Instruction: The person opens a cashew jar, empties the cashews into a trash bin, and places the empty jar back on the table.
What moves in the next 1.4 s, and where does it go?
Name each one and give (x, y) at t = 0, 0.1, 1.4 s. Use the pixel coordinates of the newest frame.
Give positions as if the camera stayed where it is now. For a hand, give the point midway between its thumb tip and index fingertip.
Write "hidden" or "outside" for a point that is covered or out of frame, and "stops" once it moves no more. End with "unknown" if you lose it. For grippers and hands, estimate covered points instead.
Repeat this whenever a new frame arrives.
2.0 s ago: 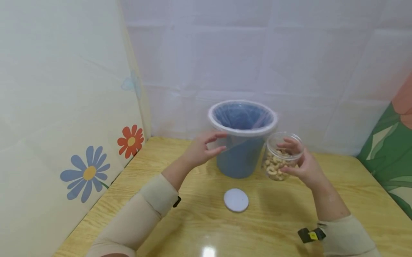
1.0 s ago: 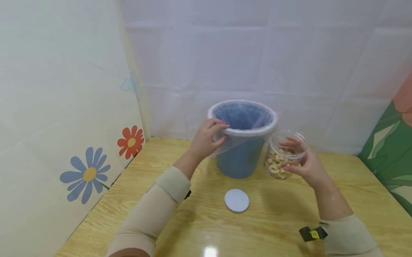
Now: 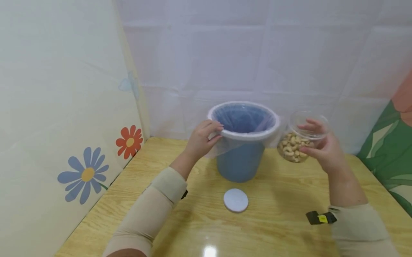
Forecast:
clear plastic jar: (302, 137) (303, 136) (294, 115)
cashews: (294, 146) (295, 145) (299, 124)
right hand: (295, 134) (296, 132) (284, 113)

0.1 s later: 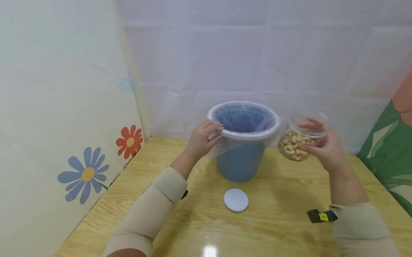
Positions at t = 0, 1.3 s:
clear plastic jar: (303, 136) (294, 115)
cashews: (295, 145) (299, 123)
right hand: (296, 132) (284, 113)

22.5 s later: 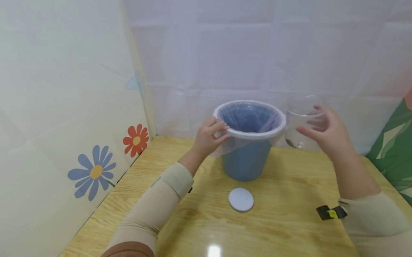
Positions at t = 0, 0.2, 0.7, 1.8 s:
clear plastic jar: (304, 124) (307, 128) (303, 146) (278, 185)
right hand: (299, 114) (302, 121) (298, 141) (273, 181)

